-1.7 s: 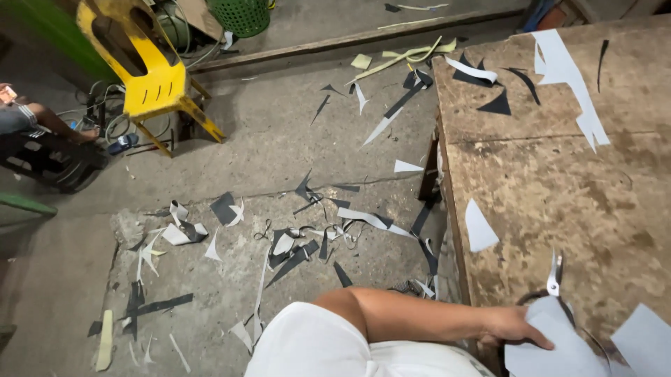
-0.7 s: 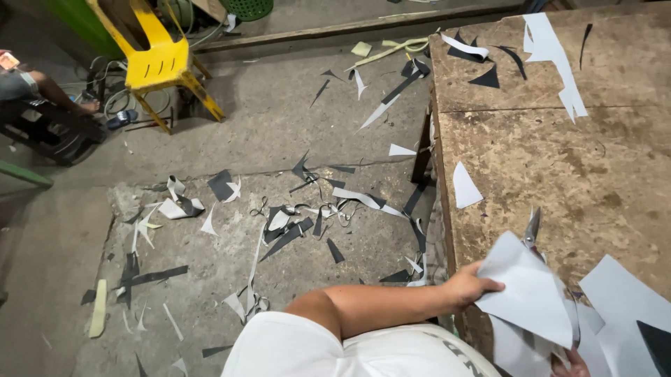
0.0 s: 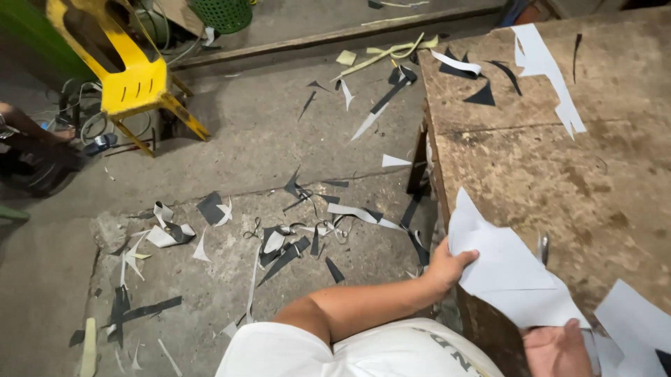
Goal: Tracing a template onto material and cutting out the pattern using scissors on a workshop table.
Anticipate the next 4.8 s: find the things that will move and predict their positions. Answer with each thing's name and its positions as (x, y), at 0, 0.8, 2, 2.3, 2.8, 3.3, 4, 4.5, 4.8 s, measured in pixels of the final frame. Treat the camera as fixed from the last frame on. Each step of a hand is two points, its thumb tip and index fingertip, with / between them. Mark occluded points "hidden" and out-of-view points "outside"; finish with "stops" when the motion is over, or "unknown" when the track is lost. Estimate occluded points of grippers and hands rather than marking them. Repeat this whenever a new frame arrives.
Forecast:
white-backed cut pattern piece: (508, 270) (509, 280) (467, 328) (467, 331) (457, 325) (449, 314) (465, 339) (470, 335) (490, 293)
small white offcut: hidden hidden (579, 375) (592, 362) (585, 347) (512, 350) hidden hidden hidden
left hand: (477, 250)/(467, 234) (473, 258)/(464, 240) (461, 333)/(443, 312) (457, 332)/(443, 309) (451, 326)/(436, 306) (448, 317)/(428, 298) (465, 345)/(442, 324) (470, 341)/(447, 315) (490, 294)/(473, 272)
right hand: (573, 311)/(546, 282) (525, 331)/(550, 318) outside (617, 361)/(639, 352) (595, 361)/(634, 358) (493, 376)/(505, 351) outside outside outside

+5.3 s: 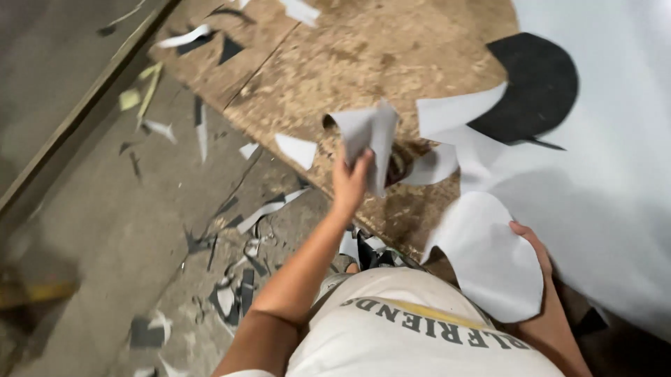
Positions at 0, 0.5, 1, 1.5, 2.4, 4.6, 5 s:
white-backed cut pattern piece: (365, 136) (381, 195) (370, 200) (303, 277) (403, 342) outside outside
curved black leatherette piece with white back: (489, 254) (428, 180) (431, 194) (303, 237) (456, 324) outside outside
left hand: (374, 152)/(363, 139) (393, 209)/(392, 211) (390, 213)/(389, 203) (292, 256)/(290, 250) (401, 317)/(395, 307) outside outside
right hand: (538, 207)/(523, 193) (396, 220)/(406, 201) (398, 249)/(399, 226) (541, 287)/(542, 270) (650, 327)/(663, 318) outside outside

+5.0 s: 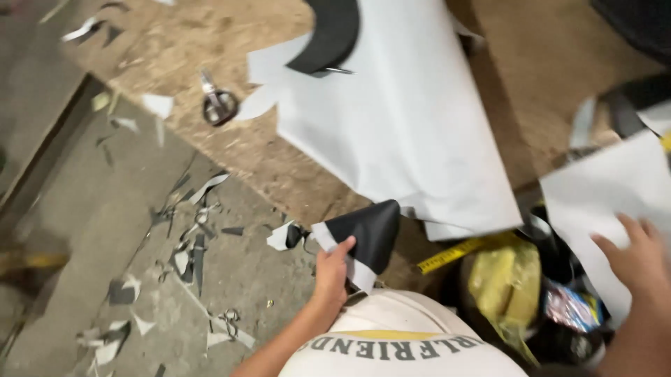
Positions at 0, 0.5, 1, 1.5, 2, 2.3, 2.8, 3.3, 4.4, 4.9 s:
white-backed cut pattern piece: (351, 266) (351, 270) (346, 269) (338, 268) (343, 270) (338, 278) (336, 277) (352, 267) (415, 273) (555, 282)
curved black leatherette piece with white back: (367, 235) (366, 239) (380, 238) (376, 241) (387, 247) (373, 248) (370, 246) (383, 241) (437, 291) (638, 310)
wide white-backed leatherette offcut: (608, 199) (627, 194) outside (601, 236) (580, 235) (571, 231) stops
rounded black leatherette piece with white back: outside outside outside outside outside outside (663, 181) outside hidden outside
left hand: (349, 238)/(350, 236) (352, 242)/(351, 237) (357, 244)/(346, 237) (349, 243)/(341, 235) (357, 245)/(347, 236) (346, 252)/(335, 259) (340, 253)/(338, 261) (367, 249)/(361, 244) (423, 273)/(418, 244) (465, 280)/(469, 246)
right hand: (592, 237)/(614, 214) (620, 244)/(627, 239) outside (514, 240)/(506, 213) (583, 225)/(586, 217) outside (649, 195)/(654, 188) outside (471, 276)/(469, 266) (643, 333)/(661, 322)

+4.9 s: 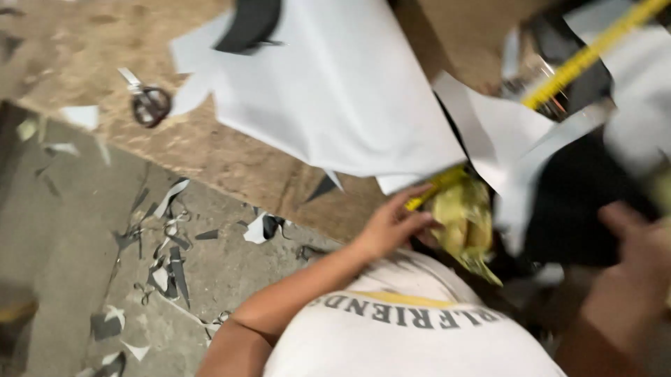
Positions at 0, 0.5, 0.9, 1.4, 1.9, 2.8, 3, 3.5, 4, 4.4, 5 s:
white-backed cut pattern piece: (516, 204) (608, 165) (608, 165) (608, 165) (608, 165) hidden hidden hidden hidden hidden hidden
curved black leatherette piece with white back: (582, 204) outside outside outside outside outside outside hidden hidden hidden hidden
wide white-backed leatherette offcut: (493, 131) (493, 131) (587, 125) (659, 120) outside outside (536, 81) stops
notched black-and-white leatherette scrap: outside outside outside outside outside outside outside (603, 100) (482, 100) (405, 99) (381, 96)
left hand: (428, 216)/(428, 185) (411, 191)/(435, 154) (408, 190)/(434, 157) (415, 190)/(434, 160) (404, 195)/(432, 163) (409, 191)/(435, 161) (411, 189)/(437, 161) (432, 187)/(440, 160) (377, 218)/(384, 193) (268, 243)/(271, 224) (207, 258)/(215, 241)
right hand: (594, 228)/(607, 215) (597, 237)/(639, 230) (666, 159)/(667, 163) unknown

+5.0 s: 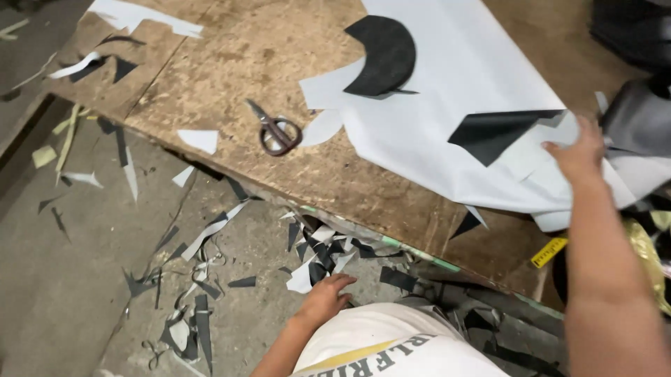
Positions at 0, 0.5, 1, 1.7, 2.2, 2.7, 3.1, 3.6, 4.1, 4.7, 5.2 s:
maroon-handled scissors: (275, 129) (275, 129) (275, 129) (275, 129) (275, 129) (275, 129) (275, 129) (275, 129) (275, 129) (275, 129) (291, 139)
notched black-and-white leatherette scrap: (519, 145) (401, 187) (356, 183) (340, 175) (307, 180) (283, 165) (265, 173) (220, 189) (240, 124) (253, 159) (263, 164)
left hand: (349, 295)/(356, 277) (354, 277)/(331, 240) (311, 222)/(308, 221) (329, 201)/(331, 208) (308, 204)/(307, 216) (276, 209)/(285, 208) (261, 195)/(265, 180) (214, 185)/(219, 188) (225, 142)/(216, 143) (256, 192)/(253, 196) (277, 201)/(271, 209)
right hand: (546, 144)/(576, 116) (405, 183)/(399, 165) (352, 135)/(349, 125) (344, 203)/(340, 222) unknown

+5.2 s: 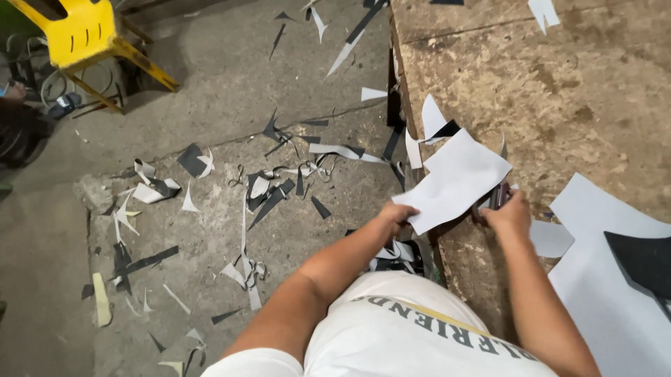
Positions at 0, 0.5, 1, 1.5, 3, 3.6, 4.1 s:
maroon-handled scissors: (501, 188) (484, 294) (461, 257) (450, 244) (465, 204) (530, 309) (507, 348)
notched black-and-white leatherette scrap: (454, 178) (454, 183) (448, 183) (442, 182) (447, 162) (442, 172) (387, 160)
small white square piece: hidden hidden hidden hidden (412, 200) (486, 293) (468, 332)
left hand: (423, 209)/(410, 204) (414, 199)/(410, 187) (403, 211)/(394, 194) (396, 215)/(388, 191) (396, 220)/(395, 204) (429, 164)/(407, 144) (375, 151)/(368, 149)
right hand: (482, 213)/(511, 195) (472, 290)/(461, 282) (452, 246)/(445, 256) (442, 236)/(439, 244) (439, 202)/(442, 197) (500, 303)/(531, 300) (481, 349)/(506, 356)

